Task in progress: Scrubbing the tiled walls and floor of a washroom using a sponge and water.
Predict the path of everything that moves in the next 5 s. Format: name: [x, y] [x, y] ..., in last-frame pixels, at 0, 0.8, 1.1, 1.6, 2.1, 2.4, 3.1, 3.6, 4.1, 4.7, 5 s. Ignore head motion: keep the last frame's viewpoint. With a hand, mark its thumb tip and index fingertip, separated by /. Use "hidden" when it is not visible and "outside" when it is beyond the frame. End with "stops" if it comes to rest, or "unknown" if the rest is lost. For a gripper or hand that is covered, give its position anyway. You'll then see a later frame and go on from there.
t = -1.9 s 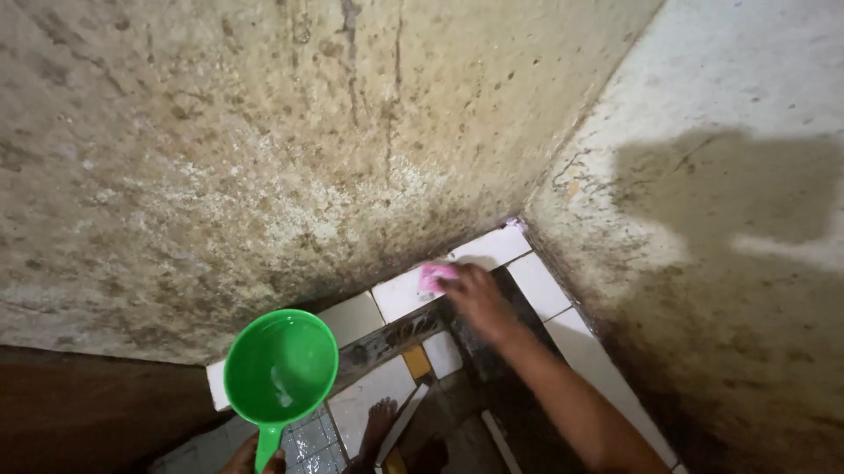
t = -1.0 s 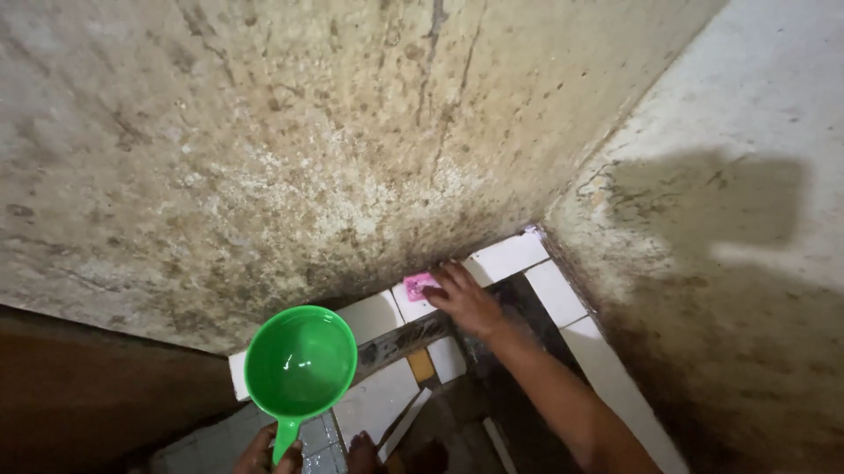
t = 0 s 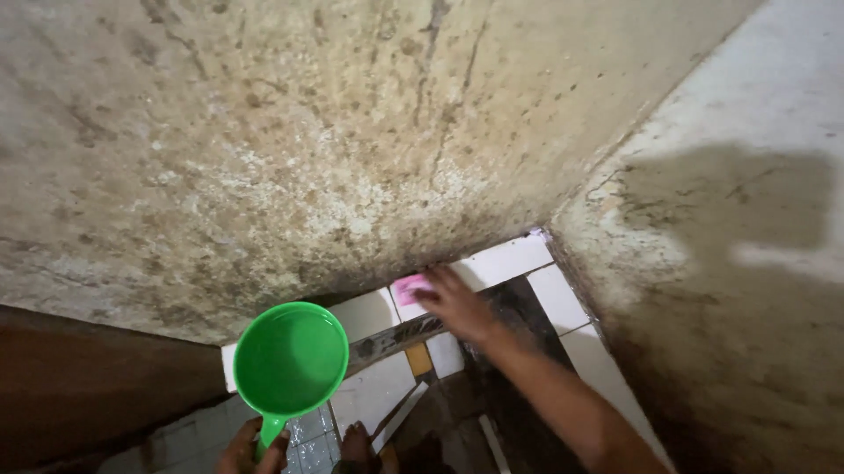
pink sponge: [410, 288] [509, 253] [442, 286] [433, 293] [413, 301] [495, 269] [405, 322] [416, 323] [469, 294] [403, 327] [486, 275]
right hand: [414, 299]/[414, 273] [502, 259]/[493, 257] [472, 311]/[443, 294] [454, 318]/[435, 299] [411, 310]/[393, 309] [494, 291]/[492, 265] [399, 330]/[402, 343] [415, 312]/[405, 339] [467, 291]/[478, 302] [388, 332]/[396, 353] [476, 288]/[473, 258]

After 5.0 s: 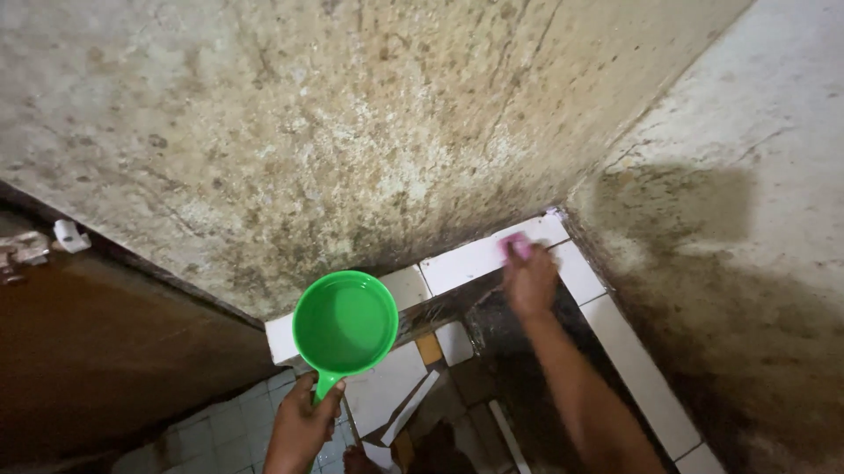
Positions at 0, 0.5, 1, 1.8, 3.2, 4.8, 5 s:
green plastic water scoop: [346, 325] [310, 345] [294, 348] [299, 346] [305, 344] [298, 350] [299, 347]
pink sponge: [514, 246] [453, 267] [448, 261] [404, 292] [470, 281] [532, 229] [554, 217]
left hand: [341, 381]/[339, 384] [304, 410]/[300, 405] [291, 409]/[291, 418] [299, 405]/[302, 407] [309, 401]/[311, 417] stops
right hand: [505, 259]/[503, 231] [464, 286]/[443, 269] [466, 270]/[439, 258] [422, 303]/[400, 283] [467, 269]/[459, 277] [541, 247]/[532, 223] [558, 234]/[552, 217]

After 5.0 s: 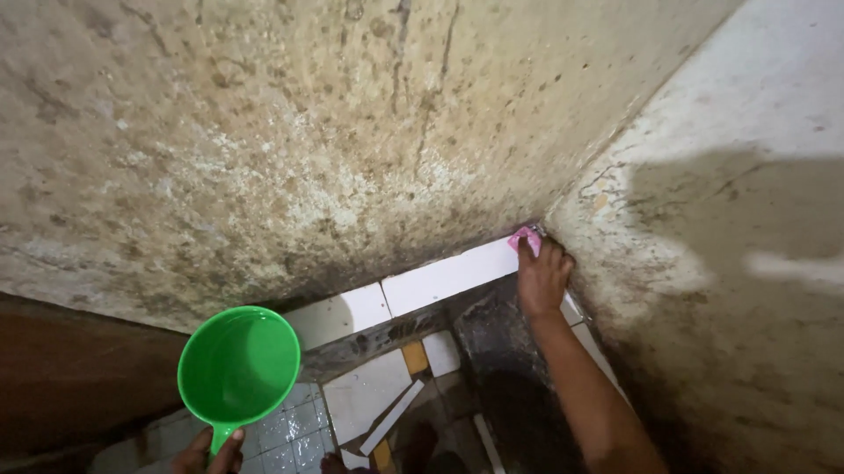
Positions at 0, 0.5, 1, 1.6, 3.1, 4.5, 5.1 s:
pink sponge: [525, 240] [507, 248] [581, 329] [505, 244] [504, 250] [370, 326] [327, 326]
right hand: [528, 258]/[524, 239] [499, 264]/[507, 240] [568, 344]/[577, 322] [503, 243]/[506, 243] [508, 262]/[500, 255] [380, 313]/[374, 314] [328, 349]/[312, 335]

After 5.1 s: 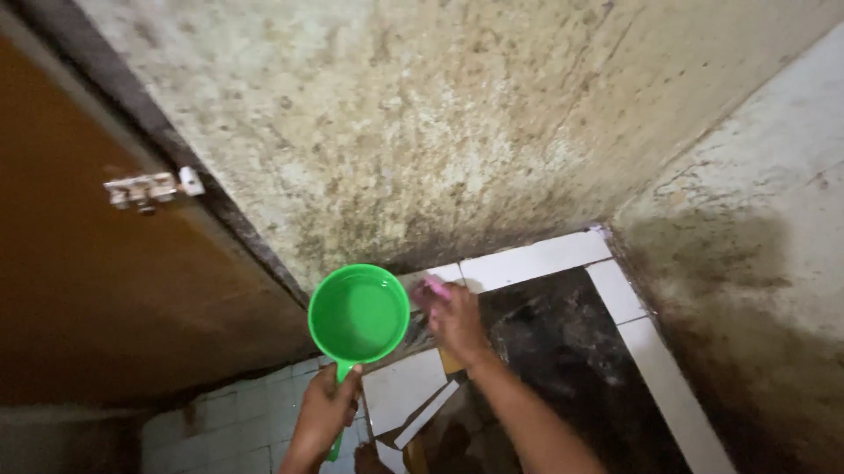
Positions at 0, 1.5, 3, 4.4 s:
green plastic water scoop: [359, 316] [323, 325] [202, 420] [188, 433]
pink sponge: [434, 288] [382, 294] [385, 288] [297, 320]
left hand: [359, 367]/[355, 385] [328, 384]/[323, 388] outside outside
right hand: [433, 309]/[422, 294] [395, 319]/[380, 301] [387, 306]/[371, 291] [311, 337]/[292, 316]

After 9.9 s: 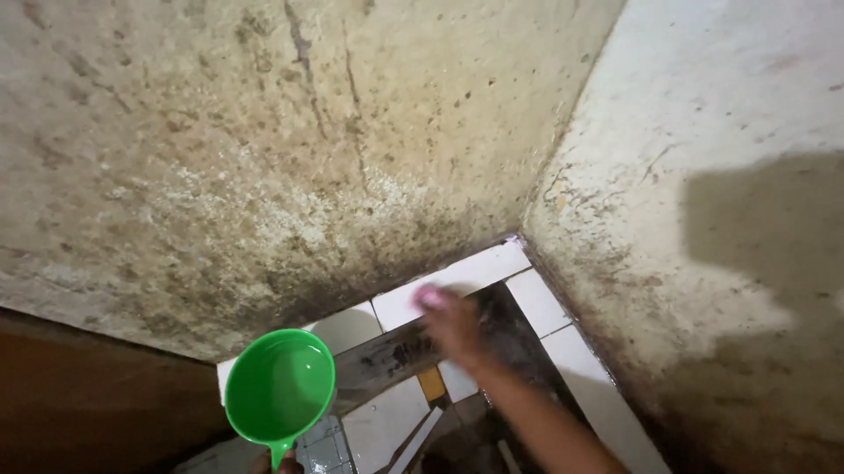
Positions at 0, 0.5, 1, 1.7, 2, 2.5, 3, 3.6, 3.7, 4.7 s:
green plastic water scoop: hidden [317, 368] [377, 333] [472, 278] [484, 276] [494, 278] [438, 305] [300, 361] [294, 364] [162, 413]
pink sponge: [429, 298] [454, 274] [484, 261] hidden hidden hidden hidden [436, 279] [422, 286] [266, 363]
right hand: [416, 313]/[415, 300] [446, 272]/[443, 271] [471, 268]/[469, 262] [495, 291]/[502, 268] [509, 273]/[509, 263] [502, 254]/[507, 253] [455, 272]/[457, 283] [422, 283]/[425, 275] [410, 275]/[422, 284] [277, 384]/[253, 363]

